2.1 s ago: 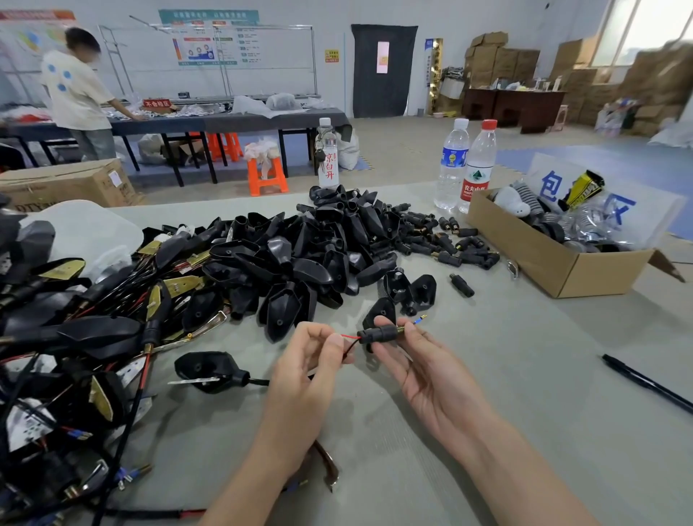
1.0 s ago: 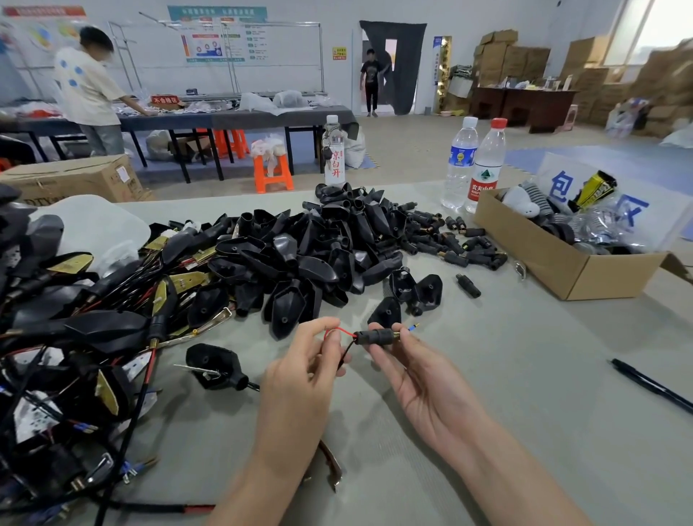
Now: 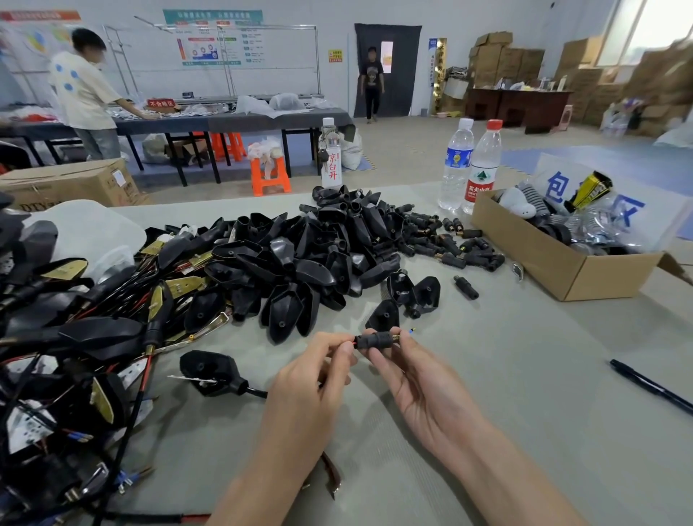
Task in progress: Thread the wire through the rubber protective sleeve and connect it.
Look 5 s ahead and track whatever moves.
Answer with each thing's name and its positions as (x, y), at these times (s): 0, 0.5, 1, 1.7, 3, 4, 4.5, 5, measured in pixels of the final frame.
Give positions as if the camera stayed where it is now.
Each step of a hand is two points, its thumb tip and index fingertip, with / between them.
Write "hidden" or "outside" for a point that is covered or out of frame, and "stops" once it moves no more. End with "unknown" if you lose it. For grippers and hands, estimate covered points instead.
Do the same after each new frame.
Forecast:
black rubber protective sleeve: (375, 341) (381, 339) (392, 334) (383, 343) (389, 342) (387, 335) (374, 343) (383, 338)
black mirror housing with wired LED board: (212, 372) (210, 373) (209, 372) (225, 365) (231, 362) (254, 361) (253, 380) (293, 378)
left hand: (350, 351)/(357, 349) (363, 355)/(362, 347) (358, 364)/(356, 355) (353, 360)/(356, 356) (357, 365)/(350, 355) (342, 356)/(340, 348) (342, 357)/(341, 356) (334, 354)/(335, 352)
right hand: (399, 331)/(374, 332) (405, 326)/(376, 331) (416, 320)/(401, 320) (405, 320)/(388, 324) (408, 321)/(395, 332) (407, 317)/(394, 326) (396, 322)/(383, 324) (404, 319)/(392, 319)

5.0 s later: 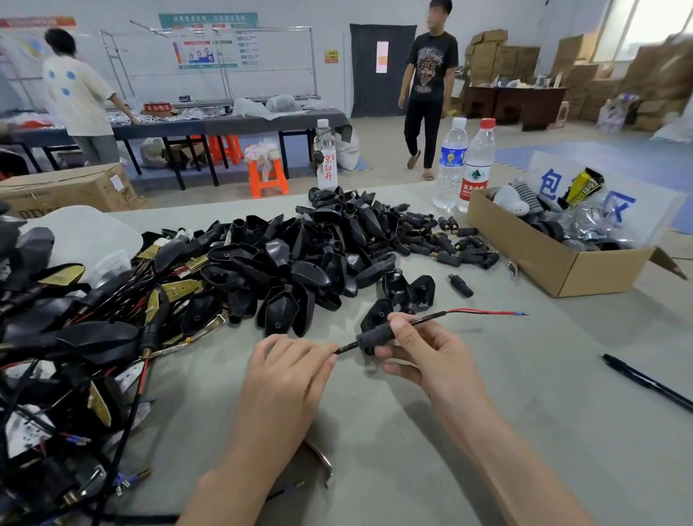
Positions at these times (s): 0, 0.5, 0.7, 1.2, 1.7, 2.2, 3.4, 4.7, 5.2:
black rubber protective sleeve: (376, 336) (357, 352) (357, 348) (355, 350) (356, 355) (371, 347) (371, 347) (383, 344) (388, 341)
black mirror housing with wired LED board: (288, 377) (327, 375) (328, 370) (326, 368) (325, 373) (326, 369) (326, 363) (335, 366) (335, 360)
left hand: (329, 353)/(329, 351) (353, 370)/(347, 344) (348, 360)/(347, 345) (346, 363)/(348, 350) (344, 364)/(347, 355) (345, 366)/(337, 336) (316, 356)/(327, 326) (340, 360)/(346, 337) (329, 356)/(337, 345)
right hand: (396, 318)/(385, 317) (381, 327)/(362, 333) (386, 324)/(365, 327) (404, 313)/(387, 324) (485, 299)/(466, 302) (404, 323)/(392, 330) (382, 341)/(382, 325) (375, 352)/(377, 331) (381, 349)/(385, 327)

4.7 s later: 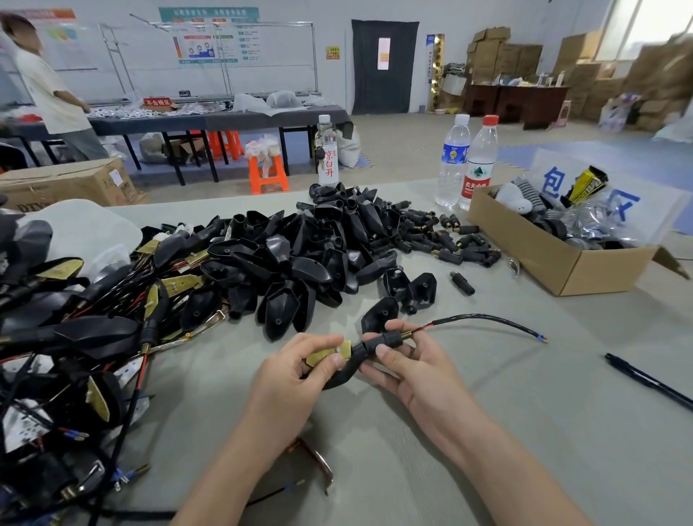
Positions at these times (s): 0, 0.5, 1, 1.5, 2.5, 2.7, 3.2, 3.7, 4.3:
black rubber protective sleeve: (384, 342) (389, 339) (393, 339) (386, 336) (386, 325) stops
black mirror housing with wired LED board: (336, 363) (336, 357) (341, 360) (340, 349) (335, 341) (338, 343) stops
left hand: (341, 357)/(347, 334) (330, 353)/(338, 342) (318, 365)/(338, 355) (345, 367)/(351, 347) (320, 346)/(335, 339) (323, 348)/(336, 341) (333, 355)/(344, 343) (328, 356)/(340, 345) (328, 350)/(337, 341)
right hand: (376, 349)/(379, 328) (383, 346)/(386, 324) (384, 347)/(390, 324) (396, 328)/(395, 317) (398, 318)/(384, 306) (400, 315)/(385, 305) (396, 328)/(386, 315) (390, 331)/(382, 320) (394, 326)/(384, 315)

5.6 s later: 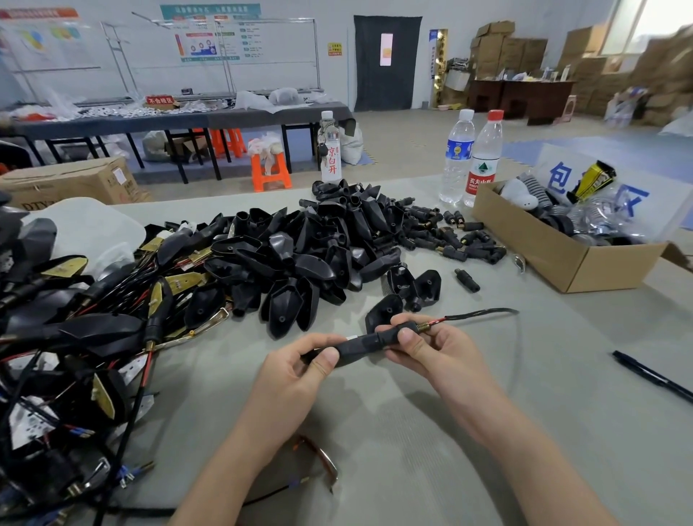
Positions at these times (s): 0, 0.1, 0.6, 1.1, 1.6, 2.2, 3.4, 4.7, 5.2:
black mirror housing with wired LED board: (343, 350) (344, 350) (349, 353) (348, 352) (346, 347) (345, 349) (340, 349) (339, 348) (354, 340)
left hand: (334, 351)/(349, 344) (334, 351)/(348, 344) (342, 362)/(359, 349) (338, 355)/(354, 343) (336, 350)/(351, 341) (331, 343)/(354, 344) (329, 348)/(347, 341) (349, 363)/(344, 336) (347, 345)/(344, 334)
right hand: (397, 329)/(388, 321) (397, 332)/(389, 322) (402, 330)/(394, 322) (398, 332)/(392, 321) (402, 331)/(395, 313) (402, 332)/(395, 302) (393, 335)/(393, 322) (409, 317)/(383, 312) (416, 322)/(398, 313)

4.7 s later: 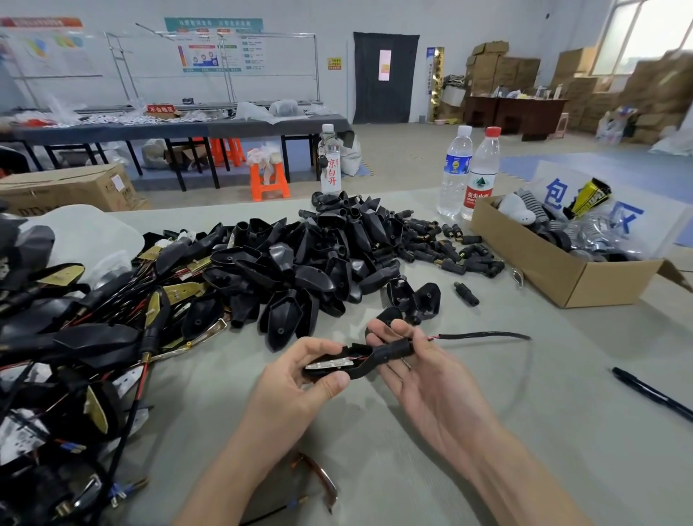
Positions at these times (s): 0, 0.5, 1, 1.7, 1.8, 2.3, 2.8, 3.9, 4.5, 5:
black rubber protective sleeve: (394, 350) (401, 350) (403, 349) (385, 349) (381, 348) (373, 344) (378, 352) (331, 327) outside hidden
black mirror housing with wired LED board: (339, 362) (354, 354) (352, 358) (337, 356) (332, 354) (324, 352) (330, 357) (280, 328) outside hidden
left hand: (349, 377)/(345, 350) (347, 360)/(344, 348) (338, 369)/(337, 344) (332, 355)/(345, 338) (326, 354)/(340, 336) (319, 351)/(334, 337) (321, 354)/(338, 343) (268, 323)/(287, 325) outside outside
right hand: (409, 331)/(384, 326) (416, 336)/(398, 326) (423, 331)/(400, 318) (414, 334)/(394, 330) (410, 334)/(390, 329) (450, 329)/(414, 322) (420, 327)/(389, 332) (393, 341)/(378, 332) (110, 369)/(81, 347) (187, 265)/(170, 251)

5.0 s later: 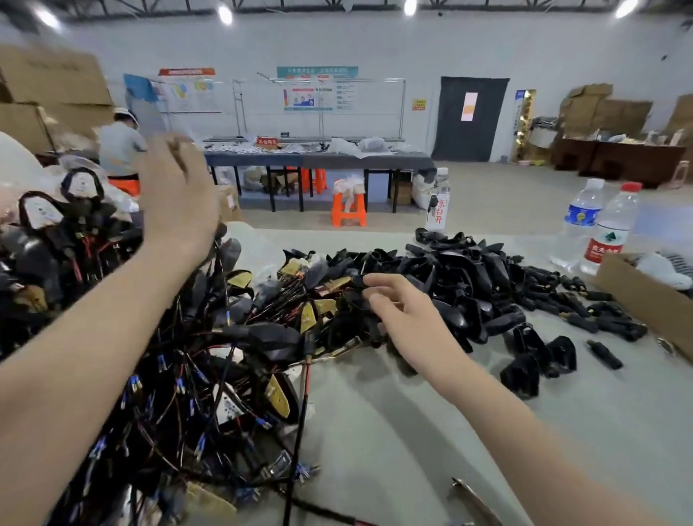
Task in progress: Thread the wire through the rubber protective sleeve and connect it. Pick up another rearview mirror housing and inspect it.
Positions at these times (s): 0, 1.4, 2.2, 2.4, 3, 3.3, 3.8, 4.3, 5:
empty black mirror housing: hidden (443, 343) (464, 345) (473, 353) (459, 367) (510, 376) (539, 409) (525, 422) (512, 413)
LED board with red and black wire: hidden hidden (352, 153) (333, 177) (355, 122) (390, 339) (393, 376) (398, 390) (404, 407)
left hand: (185, 146)/(191, 148) (313, 294)/(307, 288) (355, 156)/(357, 157) (341, 178)/(342, 180) (341, 92)/(351, 98) (354, 320)/(367, 317) (340, 350)/(356, 343) (461, 402)/(459, 391) (474, 418)/(468, 408)
right hand: (372, 291)/(360, 278) (438, 346)/(437, 321) (457, 344)/(439, 336) (464, 350)/(440, 341) (451, 363)/(430, 352) (499, 384)/(492, 334) (538, 367)/(519, 354) (512, 376)/(486, 370) (505, 380)/(489, 358)

